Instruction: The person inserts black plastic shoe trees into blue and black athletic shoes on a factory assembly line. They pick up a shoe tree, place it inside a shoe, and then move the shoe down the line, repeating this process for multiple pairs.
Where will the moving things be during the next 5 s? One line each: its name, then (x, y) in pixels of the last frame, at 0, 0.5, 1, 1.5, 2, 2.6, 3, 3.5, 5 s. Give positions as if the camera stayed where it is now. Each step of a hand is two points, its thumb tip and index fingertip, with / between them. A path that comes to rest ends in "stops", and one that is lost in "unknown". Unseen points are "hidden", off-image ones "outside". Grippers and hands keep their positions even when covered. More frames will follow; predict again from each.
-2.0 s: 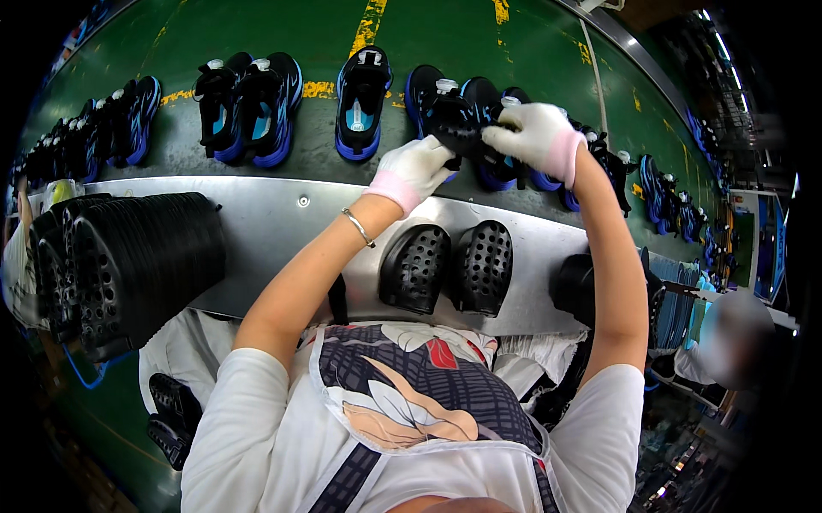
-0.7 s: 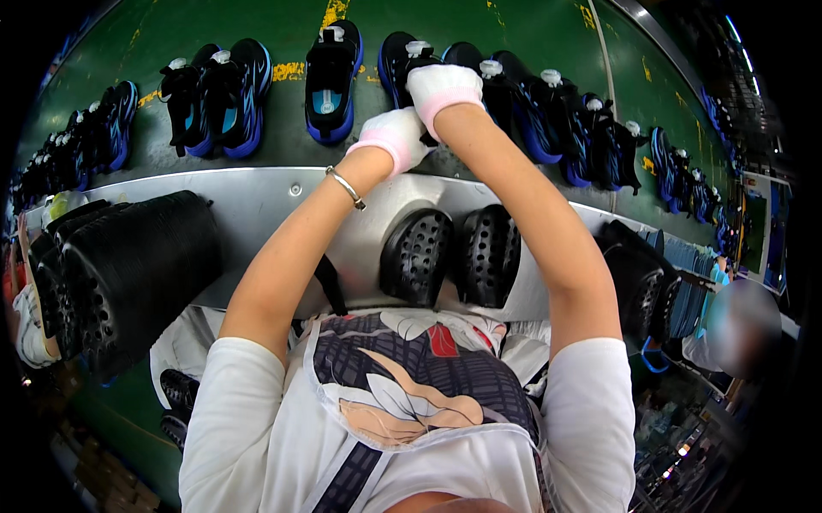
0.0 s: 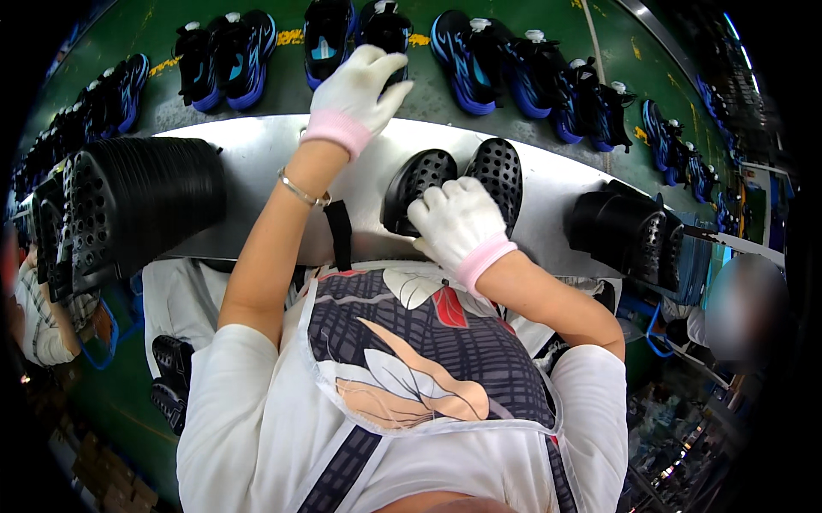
black and blue athletic shoe: (383, 38) (364, 40) stops
black and blue athletic shoe: (465, 62) (465, 62) (465, 62) (465, 62) (465, 62) (437, 40) (424, 38) (419, 38) (278, 34)
black perforated plastic shoe tree: (420, 189) (424, 181) (428, 185) (401, 152) (427, 115) (468, 75) (440, 54) hidden hidden
black perforated plastic shoe tree: (496, 180) (496, 180) (496, 180) (496, 180) (496, 180) (496, 180) (496, 180) (496, 180) (528, 187)
left hand: (405, 87)/(400, 65) (410, 112)/(408, 99) (409, 119)/(409, 108) (384, 91)/(428, 119) (405, 57)/(421, 54) (444, 111)/(448, 83) (452, 111)/(443, 90) (435, 108)/(432, 99) (529, 152)/(512, 141)
right hand: (419, 236)/(429, 218) (422, 219)/(427, 213) (422, 222)/(423, 217) (417, 209)/(425, 204) (459, 157)/(474, 147) (492, 88)/(509, 94) (453, 66)/(460, 65) (430, 63)/(439, 66) (527, 215)/(547, 202)

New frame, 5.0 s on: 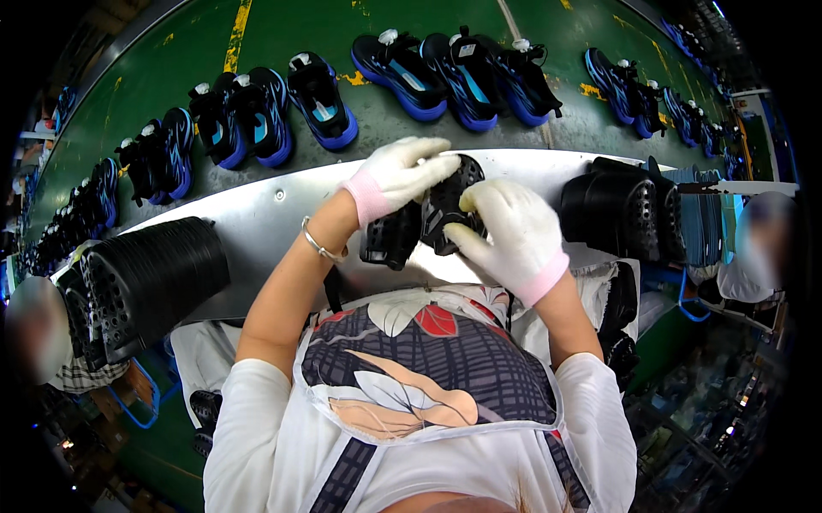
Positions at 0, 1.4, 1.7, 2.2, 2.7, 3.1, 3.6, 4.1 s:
black and blue athletic shoe: (401, 77) (401, 77) (401, 77) (377, 74) (376, 75) (369, 78) (363, 75) (336, 80)
black perforated plastic shoe tree: (452, 201) (420, 116) (461, 96) (412, 91) (389, 79) hidden hidden hidden
black perforated plastic shoe tree: (390, 233) (390, 233) (390, 233) (390, 233) (390, 233) (390, 233) (390, 233) (416, 209)
left hand: (451, 163)/(444, 153) (431, 121)/(439, 116) (452, 113)/(448, 102) (414, 121)/(412, 106) (418, 130)/(414, 121) (413, 132)/(403, 129) (408, 121)/(400, 111) (373, 117)/(365, 90)
right hand: (456, 232)/(474, 212) (443, 167)/(471, 128) (479, 139)/(499, 131) (437, 86)/(465, 92) (385, 93)/(411, 88) (378, 88)/(395, 86) (375, 84)/(388, 82) (430, 260)/(435, 230)

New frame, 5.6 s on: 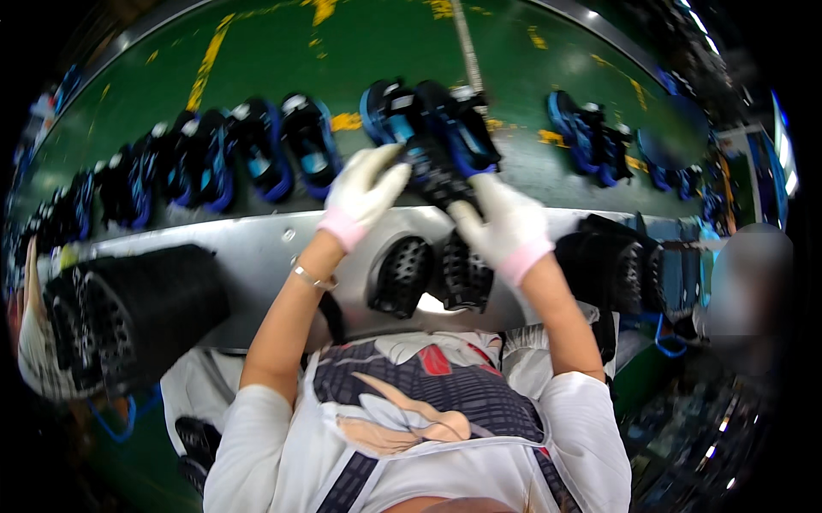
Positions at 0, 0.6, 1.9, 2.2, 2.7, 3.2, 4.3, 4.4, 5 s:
black and blue athletic shoe: (389, 118) (375, 123) (378, 128) (366, 141) (338, 142) stops
black and blue athletic shoe: (460, 128) (460, 128) (460, 128) (460, 128) (460, 128) (460, 128) (408, 120) (404, 120) (392, 121)
black perforated plastic shoe tree: (437, 174) (401, 123) hidden hidden hidden hidden hidden hidden hidden
black perforated plastic shoe tree: (466, 272) (466, 272) (466, 272) (466, 272) (482, 263) (452, 224) (463, 157) (453, 153) hidden
left hand: (399, 171)/(392, 151) (418, 179)/(411, 162) (407, 179)/(398, 169) (383, 184)/(374, 164) (434, 212)/(431, 192) (466, 190)/(483, 198) (449, 181)/(441, 157) (444, 178)/(438, 158) (412, 184)/(402, 173)
right hand: (455, 205)/(475, 198) (410, 132)/(421, 131) (397, 148)/(412, 145) (485, 267)/(490, 251) (490, 305)/(497, 281) (505, 269)/(505, 227) (485, 173)/(506, 173) (475, 157)/(494, 156) (396, 138)/(397, 134)

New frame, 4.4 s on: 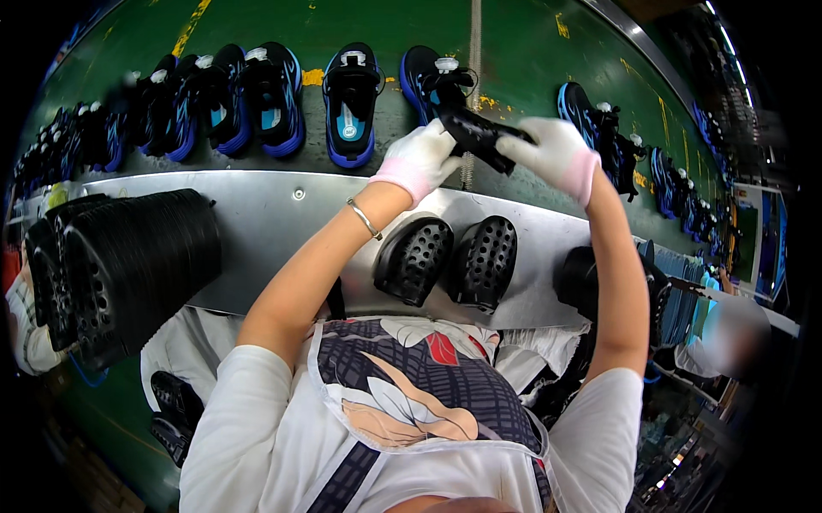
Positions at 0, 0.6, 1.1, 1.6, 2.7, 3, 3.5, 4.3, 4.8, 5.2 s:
black and blue athletic shoe: (433, 91) (419, 90) (404, 86) (414, 92) (393, 97) (366, 89) (342, 86) stops
black and blue athletic shoe: (581, 122) (581, 122) (581, 122) (581, 122) (581, 122) (571, 125) (542, 119) (475, 101) stops
black and blue athletic shoe: (620, 154) (620, 154) (620, 154) (620, 154) (620, 154) (601, 154) (575, 143) (498, 122) stops
black perforated plastic shoe tree: (415, 259) (415, 259) (415, 259) (415, 259) (415, 259) (415, 259) (415, 259) (410, 240) (403, 235) (393, 196)
left hand: (463, 160)/(460, 138) (427, 159)/(418, 145) (415, 154)/(406, 139) (429, 158)/(420, 129) (387, 91)/(363, 93) (368, 82)/(345, 83) (348, 78)/(324, 78) (349, 114)/(331, 82) (378, 146)/(374, 125) (401, 138)/(435, 144)
right hand: (502, 145)/(520, 149) (420, 108)/(422, 104) (399, 121)/(397, 109) (425, 115)/(431, 113) (423, 101)/(435, 105) (573, 121)/(583, 120) (530, 127)/(534, 130) (405, 279)/(423, 253) (406, 284)/(414, 260) (429, 258)/(433, 217)

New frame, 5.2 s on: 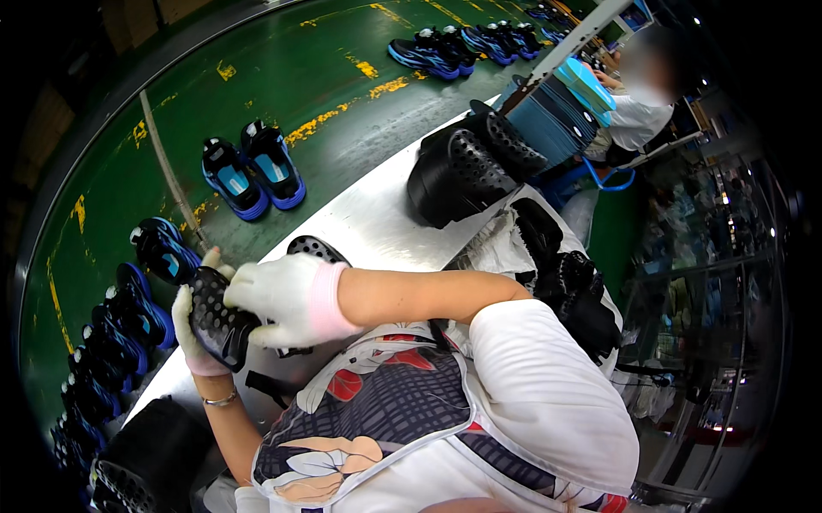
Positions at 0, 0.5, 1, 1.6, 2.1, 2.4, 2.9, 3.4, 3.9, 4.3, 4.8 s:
black and blue athletic shoe: (235, 178) (235, 178) (215, 176) (215, 185) (214, 189) (214, 187) (216, 202) (202, 213) (197, 224) stops
black and blue athletic shoe: (274, 164) (274, 164) (274, 164) (274, 164) (274, 164) (274, 164) (274, 164) (274, 164) (274, 164) (274, 164) (239, 176)
black perforated plastic shoe tree: (221, 315) (232, 284) (247, 181) (233, 175) hidden hidden hidden hidden hidden hidden hidden
black perforated plastic shoe tree: (316, 256) (316, 256) (316, 256) (316, 256) (316, 256) (316, 256) (316, 256) (327, 267) (254, 255) (255, 229) (273, 186)
left hand: (182, 282)/(216, 251) (177, 252)/(197, 247) (256, 209)/(248, 198) (261, 207)/(255, 200) (263, 215)/(258, 213) (259, 216)/(255, 206) (246, 225)/(236, 220) (233, 239)/(222, 225) (232, 251)/(272, 225) (250, 229)/(252, 219) (272, 217)/(258, 199)
right hand: (263, 340)/(247, 308) (242, 295)/(263, 274) (255, 172)/(275, 161) (237, 189)/(244, 182) (242, 193)/(239, 185) (225, 185)/(233, 173) (288, 242)/(298, 226) (357, 309)/(341, 286) (304, 294)/(285, 255) (287, 258)/(305, 237) (284, 178)/(308, 170)

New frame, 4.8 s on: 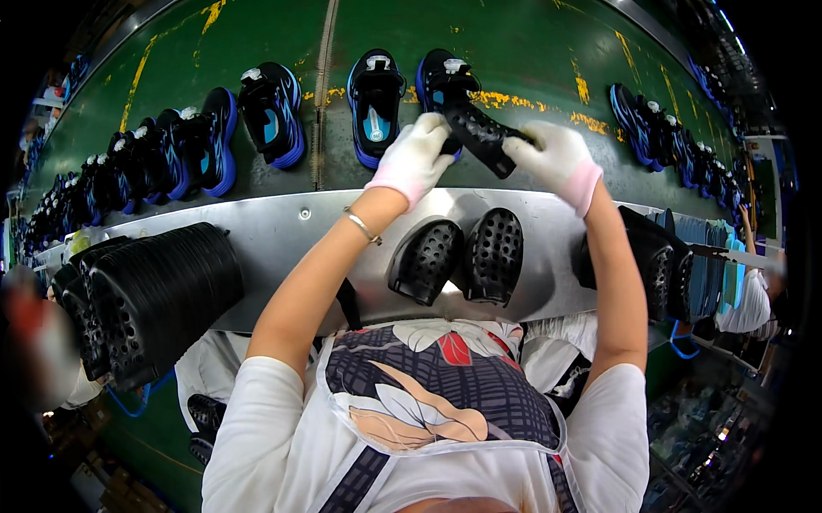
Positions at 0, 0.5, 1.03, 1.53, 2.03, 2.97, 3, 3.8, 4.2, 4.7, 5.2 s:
black and blue athletic shoe: (375, 108) (375, 108) (375, 108) (356, 109) (346, 111) (333, 110) stops
black and blue athletic shoe: (444, 94) (443, 91) (426, 93) (428, 98) (413, 101) (399, 105) stops
black perforated plastic shoe tree: (483, 136) (463, 105) hidden hidden hidden hidden hidden hidden hidden hidden hidden
left hand: (451, 157)/(449, 129) (473, 149)/(467, 139) (455, 148)/(444, 135) (349, 97)/(333, 77) (341, 114)/(321, 117) (318, 271)/(301, 245) (319, 276)/(304, 251) (316, 280)/(311, 251) (324, 289)/(317, 266) stops
right hand: (509, 144)/(523, 149) (463, 102)/(483, 105) (442, 116)/(436, 88) (458, 97)/(469, 96) (414, 98)/(440, 100) (529, 270)/(529, 252) (526, 270)/(527, 253) (514, 264)/(514, 252) (516, 269)/(514, 261) stops

